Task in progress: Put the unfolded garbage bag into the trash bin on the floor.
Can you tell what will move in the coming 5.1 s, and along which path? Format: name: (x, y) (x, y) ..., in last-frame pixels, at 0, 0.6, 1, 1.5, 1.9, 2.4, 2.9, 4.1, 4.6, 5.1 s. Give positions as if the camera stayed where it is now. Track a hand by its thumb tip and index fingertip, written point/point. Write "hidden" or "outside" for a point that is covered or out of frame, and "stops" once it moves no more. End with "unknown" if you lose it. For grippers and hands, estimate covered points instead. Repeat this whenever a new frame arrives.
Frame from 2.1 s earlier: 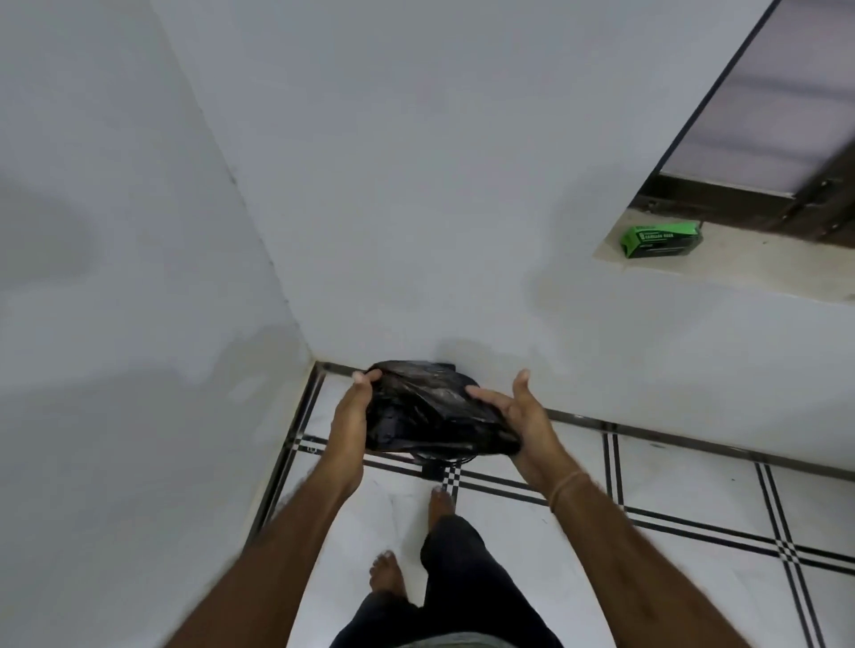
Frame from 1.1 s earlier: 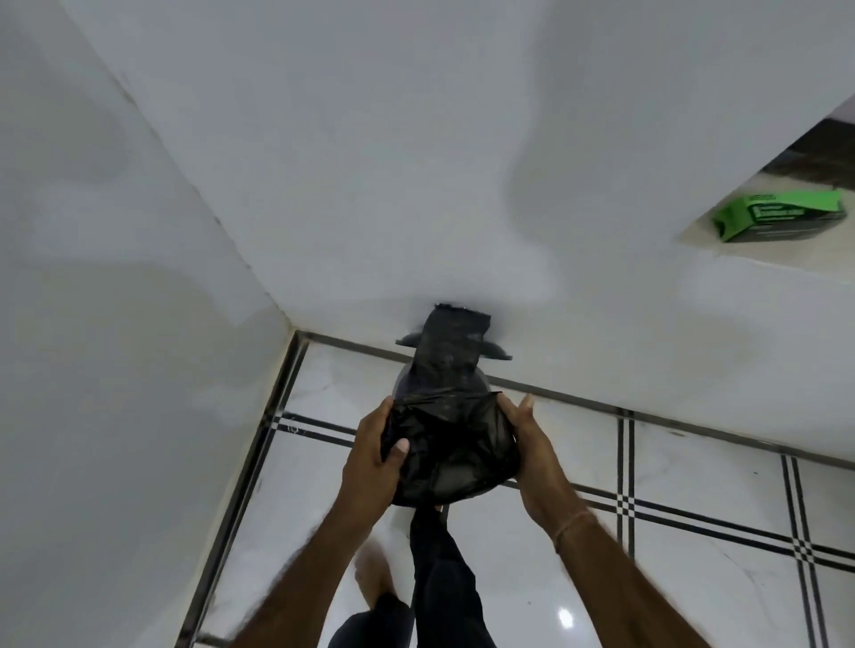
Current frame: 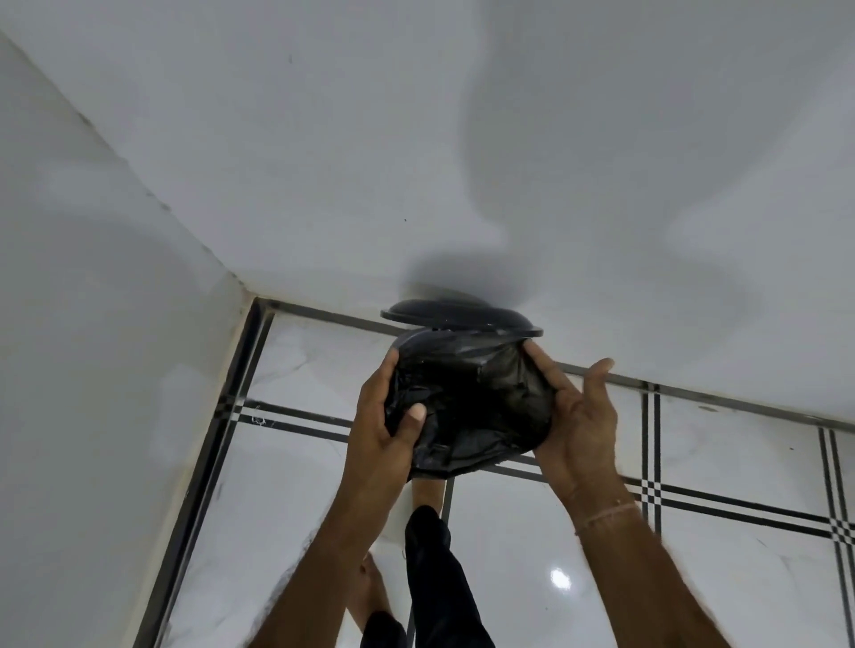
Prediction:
black plastic garbage bag: (468, 404) (439, 387) (440, 394) (445, 396) (438, 388) (437, 382) (443, 361) (444, 358) (447, 367) (443, 381)
left hand: (419, 405)/(393, 352) (418, 387)/(403, 356) (411, 361)/(389, 363) (423, 367)/(414, 376) (388, 352)/(397, 358) (401, 362)/(401, 339) (415, 345)/(402, 323) (382, 332)/(395, 326) (398, 366)/(400, 354) (375, 393)/(375, 397)
right hand: (600, 359)/(523, 352) (506, 345)/(472, 352) (476, 364)/(470, 355) (490, 364)/(484, 351) (498, 367)/(492, 364) (497, 358)/(490, 372) (494, 332)/(485, 347) (521, 338)/(503, 349) (496, 379)/(496, 380) (487, 424)/(505, 401)

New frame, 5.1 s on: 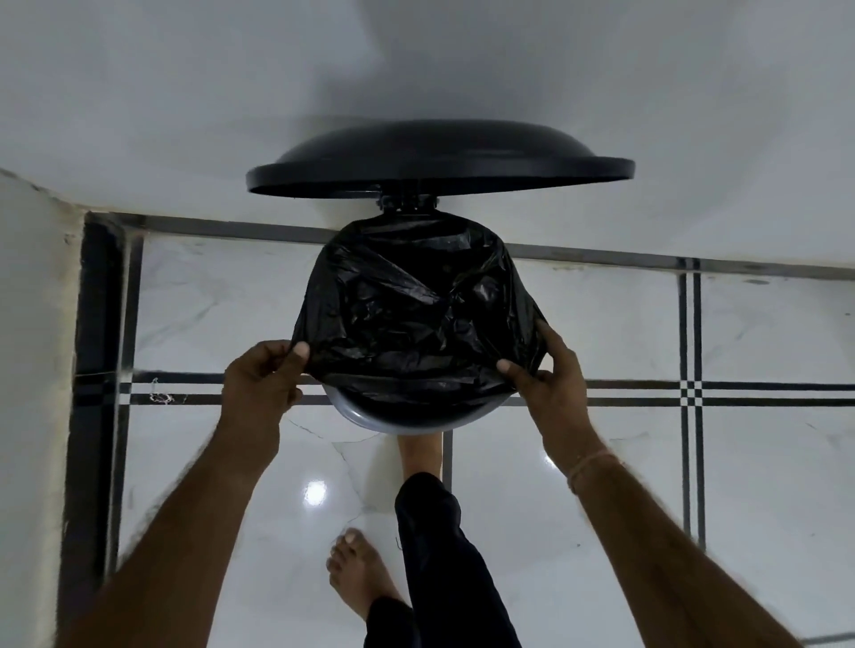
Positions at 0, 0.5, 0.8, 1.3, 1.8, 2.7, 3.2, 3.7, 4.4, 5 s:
left hand: (305, 346)/(305, 352) (278, 359)/(300, 362) (282, 371)/(311, 365) (321, 395)/(317, 386) (300, 331)/(296, 349) (321, 254)/(330, 264) (329, 229)/(336, 249) (307, 245)/(337, 270) (308, 291)/(323, 286) (299, 291)/(320, 288)
right hand: (499, 364)/(523, 322) (516, 375)/(515, 391) (533, 380)/(523, 386) (555, 357)/(506, 371) (538, 308)/(536, 326) (506, 234)/(497, 265) (496, 222)/(485, 255) (509, 247)/(467, 296) (378, 326)/(376, 307) (384, 326)/(392, 311)

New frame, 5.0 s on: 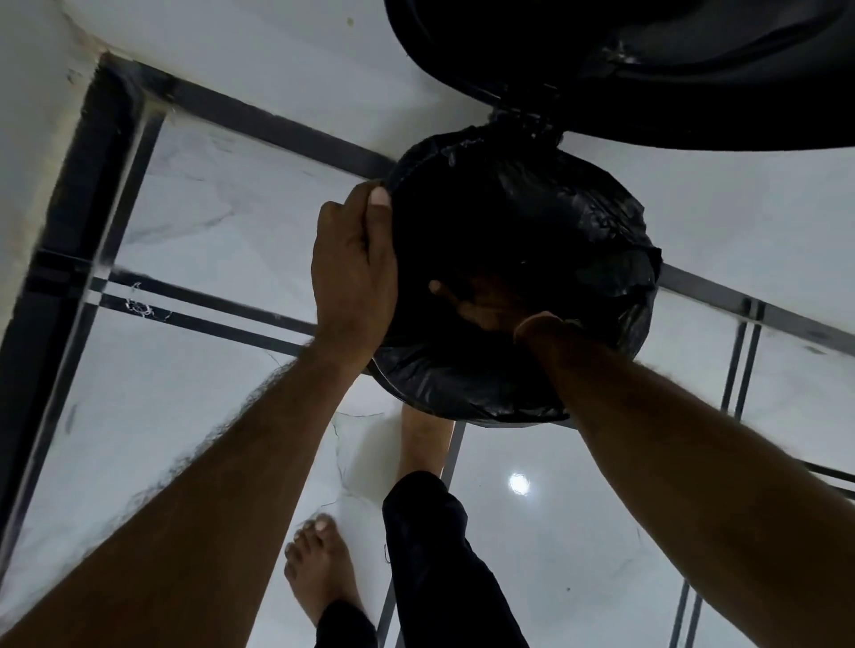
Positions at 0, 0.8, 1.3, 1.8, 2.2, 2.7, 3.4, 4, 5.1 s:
left hand: (367, 197)/(387, 208) (347, 303)/(374, 316) (359, 323)/(375, 319) (351, 289)/(380, 290) (352, 276)/(380, 290) (361, 300)/(382, 300) (378, 178)/(383, 205) (453, 127)/(447, 147) (398, 135)/(414, 178)
right hand: (435, 286)/(442, 273) (575, 374)/(621, 351) (595, 387)/(569, 377) (637, 360)/(593, 352) (631, 350)/(595, 346) (630, 331)/(572, 331) (650, 229)/(602, 264) (611, 173)/(582, 202) (625, 182)/(591, 230)

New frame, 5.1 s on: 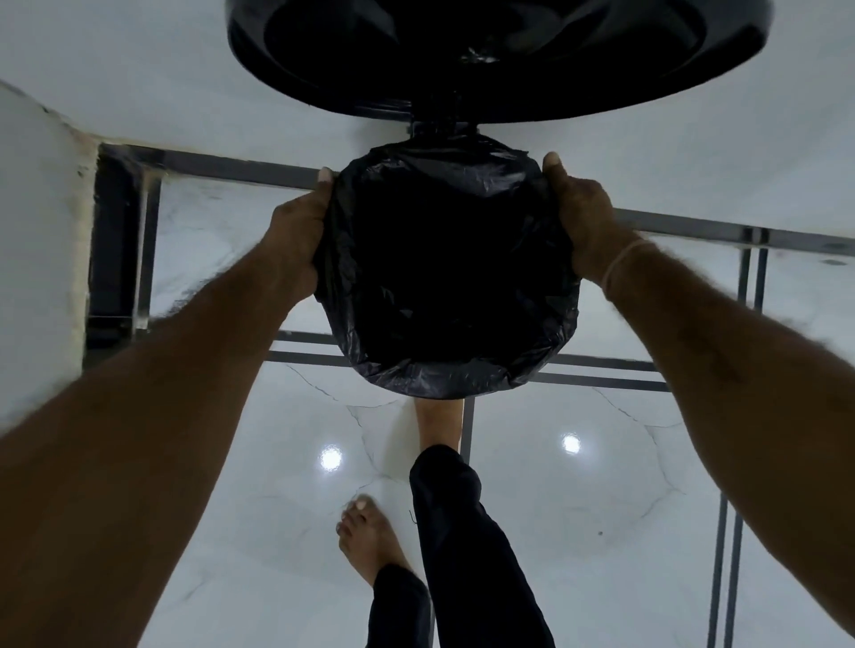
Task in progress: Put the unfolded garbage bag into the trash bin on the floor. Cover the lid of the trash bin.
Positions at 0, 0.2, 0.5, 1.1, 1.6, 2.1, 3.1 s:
black plastic garbage bag: (448, 267) (451, 264) (449, 265) (447, 269) (445, 272) (450, 271) (476, 358)
round black trash bin lid: (497, 44) (497, 44) (497, 44) (497, 44) (497, 44) (497, 44) (475, 163)
left hand: (334, 168)/(361, 198) (302, 200)/(325, 220) (314, 232)/(346, 250) (316, 343)/(366, 343) (370, 365)/(388, 357) (366, 351)/(379, 339) (383, 171)/(306, 165)
right hand: (548, 159)/(528, 207) (603, 179)/(569, 221) (574, 227)/(540, 246) (579, 322)/(534, 325) (538, 345)/(508, 343) (544, 332)/(521, 332) (582, 146)/(614, 153)

